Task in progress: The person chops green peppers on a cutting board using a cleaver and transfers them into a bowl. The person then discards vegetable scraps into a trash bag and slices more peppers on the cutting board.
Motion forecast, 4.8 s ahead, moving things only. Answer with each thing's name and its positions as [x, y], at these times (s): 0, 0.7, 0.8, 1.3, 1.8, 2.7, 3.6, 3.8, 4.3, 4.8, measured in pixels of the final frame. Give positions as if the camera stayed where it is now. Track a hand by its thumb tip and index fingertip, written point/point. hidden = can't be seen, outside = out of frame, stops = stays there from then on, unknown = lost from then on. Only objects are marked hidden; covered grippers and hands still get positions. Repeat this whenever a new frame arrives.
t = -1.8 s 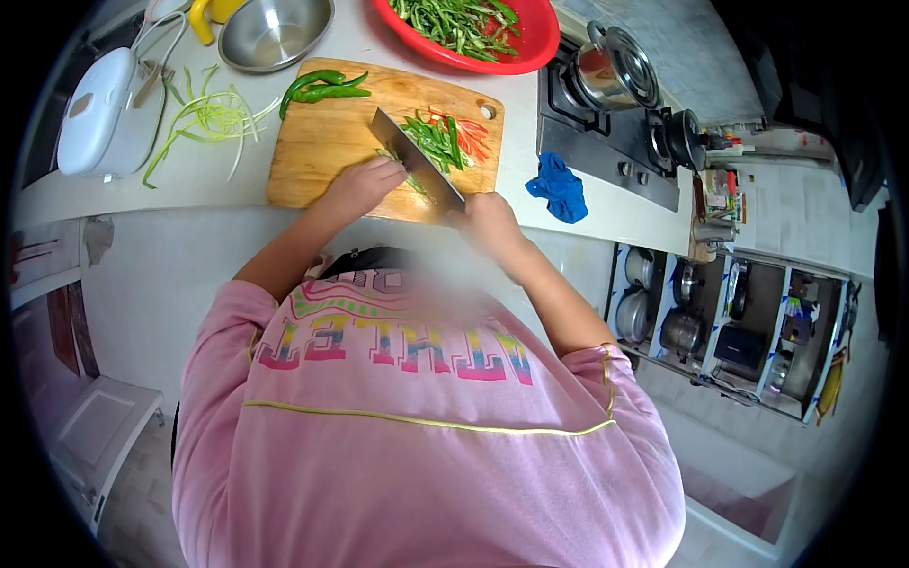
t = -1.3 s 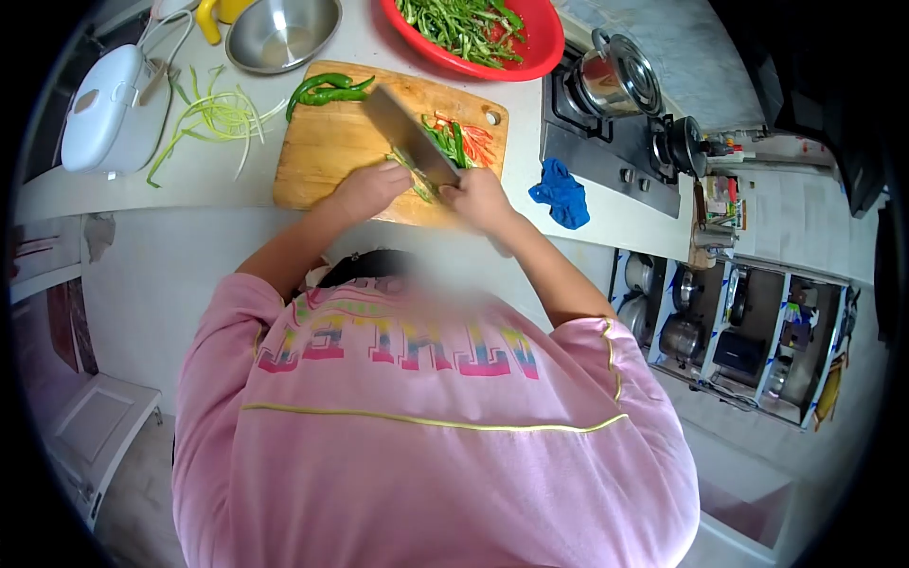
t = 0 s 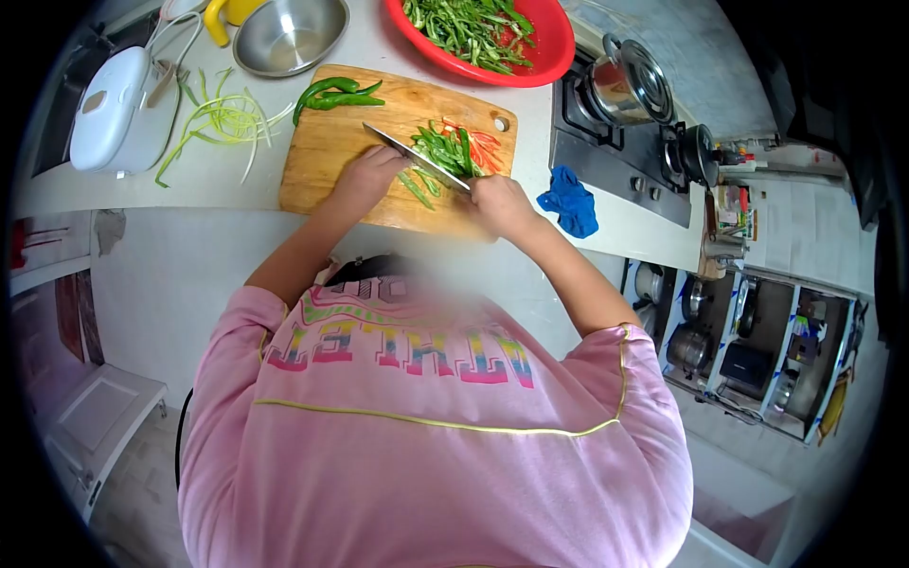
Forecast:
steel cleaver: [425, 162] [469, 137] [490, 148] [526, 182] [539, 180] [472, 155] [562, 64] [567, 89] [531, 168] [532, 198]
pile of sliced green and red peppers: [454, 151] [454, 151] [454, 151] [454, 151] [466, 152] [442, 129] [498, 28] [500, 37] stops
curved green pepper: [321, 87] [321, 87] [321, 87] [321, 87] [321, 87] [321, 87] hidden hidden [337, 88] [369, 101]
light green pepper: [342, 101] [342, 101] [342, 101] [342, 101] [342, 101] [342, 101] [342, 101] [342, 101] [352, 103] [372, 129]
thin dark green pepper: [362, 89] [362, 89] [362, 89] [362, 89] [362, 89] [362, 89] hidden hidden [371, 90] [392, 119]
left hand: [393, 171]/[409, 160] [391, 165]/[391, 157] [400, 162]/[398, 152] [399, 187]/[416, 155] [432, 162]/[422, 123] [484, 165]/[457, 115] [505, 41]/[500, 9] [451, 24]/[453, 15] [345, 114]/[350, 82] [343, 108]/[350, 91]
right hand: [474, 202]/[476, 202] [482, 193]/[487, 194] [489, 201]/[492, 207] [512, 223]/[512, 233] [539, 206]/[540, 209] [466, 206]/[465, 207] [551, 95]/[544, 94] [561, 107]/[557, 109] [531, 204]/[524, 203] [525, 235]/[522, 232]

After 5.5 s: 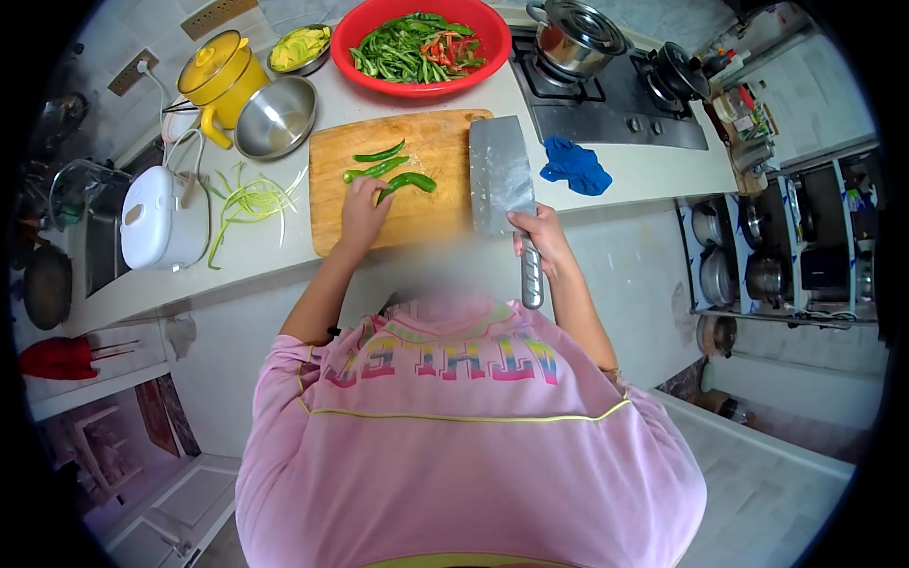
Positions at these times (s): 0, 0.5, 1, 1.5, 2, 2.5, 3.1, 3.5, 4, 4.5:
steel cleaver: [503, 182] [459, 180] [433, 183] [408, 186] [419, 185] [412, 184] [421, 178] [421, 187] [419, 169] [423, 174]
curved green pepper: [409, 179] [419, 189] [406, 190] [397, 194] [396, 194] [397, 195] [408, 194] [413, 198] [408, 194] [394, 205]
left hand: [388, 196]/[385, 183] [416, 208]/[425, 195] [416, 210]/[421, 199] [418, 210]/[423, 198] [417, 212]/[422, 199] [416, 216]/[423, 200] [398, 210]/[402, 197] [398, 214]/[404, 201] [399, 211]/[402, 200] [385, 212]/[388, 203]
right hand: [509, 215]/[511, 215] [497, 209]/[503, 209] [476, 207]/[487, 205] [455, 202]/[460, 197] [467, 199]/[481, 197] [468, 200]/[472, 197] [466, 204]/[478, 202] [467, 209]/[478, 209] [455, 198]/[462, 196] [459, 208]/[466, 202]

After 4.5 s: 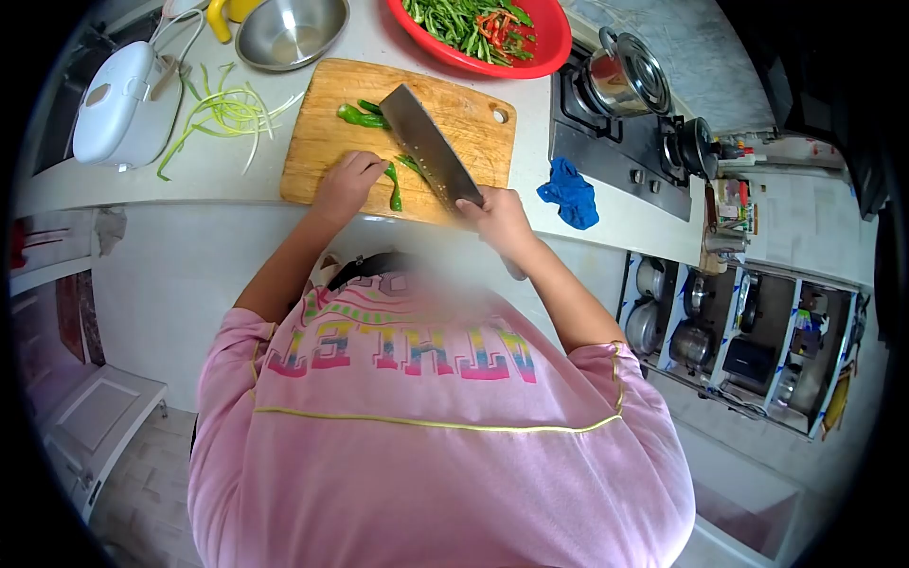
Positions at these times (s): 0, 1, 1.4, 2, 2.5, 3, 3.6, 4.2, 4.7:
steel cleaver: [433, 152] [384, 138] [385, 159] [419, 120] [422, 140] [378, 165] [360, 145] [413, 152] [381, 158]
curved green pepper: [391, 173] [383, 172] [385, 177] [380, 164] [372, 175] [364, 184] [362, 179] [359, 151] [345, 148]
left hand: [375, 176]/[382, 167] [365, 182]/[373, 174] [365, 183]/[374, 175] [363, 174]/[369, 162] [360, 184]/[370, 174] [353, 191]/[360, 183] [354, 189]/[360, 183] [364, 174]/[364, 171] [364, 177]/[364, 173]
right hand: [459, 202]/[466, 198] [418, 179]/[427, 177] [437, 190]/[445, 190] [440, 171]/[448, 167] [443, 189]/[449, 191] [411, 214]/[420, 214] [390, 191]/[402, 193] [436, 201]/[448, 212] [417, 210]/[422, 213]

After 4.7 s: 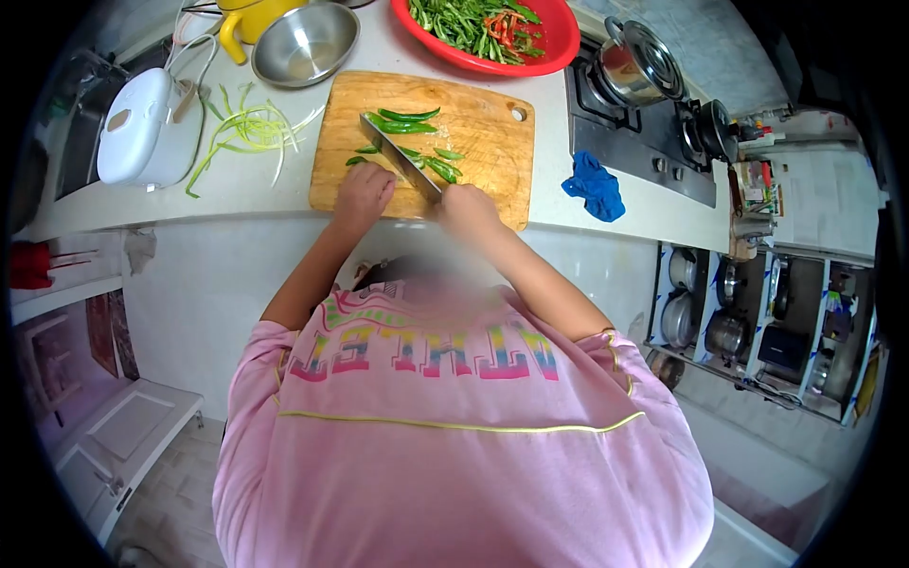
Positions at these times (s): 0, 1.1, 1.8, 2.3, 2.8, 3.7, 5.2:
steel cleaver: [405, 163] [514, 170] [534, 166] [459, 175] [345, 256] [460, 201] [390, 154]
curved green pepper: [369, 156] [389, 152] hidden hidden hidden hidden hidden
light green pepper: [399, 126] [399, 126] [399, 126] [399, 126] [399, 126] [399, 126] [403, 164]
green pepper stem scraps: [357, 160] [357, 160] [397, 141] [271, 272] [318, 475] hidden hidden
left hand: [390, 183]/[390, 178] [345, 138]/[346, 139] [423, 146]/[416, 130] [254, 291]/[258, 277] [303, 488]/[307, 479] [346, 174]/[343, 156] [394, 181]/[404, 172]
right hand: [444, 211]/[449, 214] [512, 201]/[511, 202] [535, 198]/[534, 199] [483, 203]/[483, 200] [375, 273]/[383, 272] [477, 247]/[476, 246] [444, 188]/[447, 187]

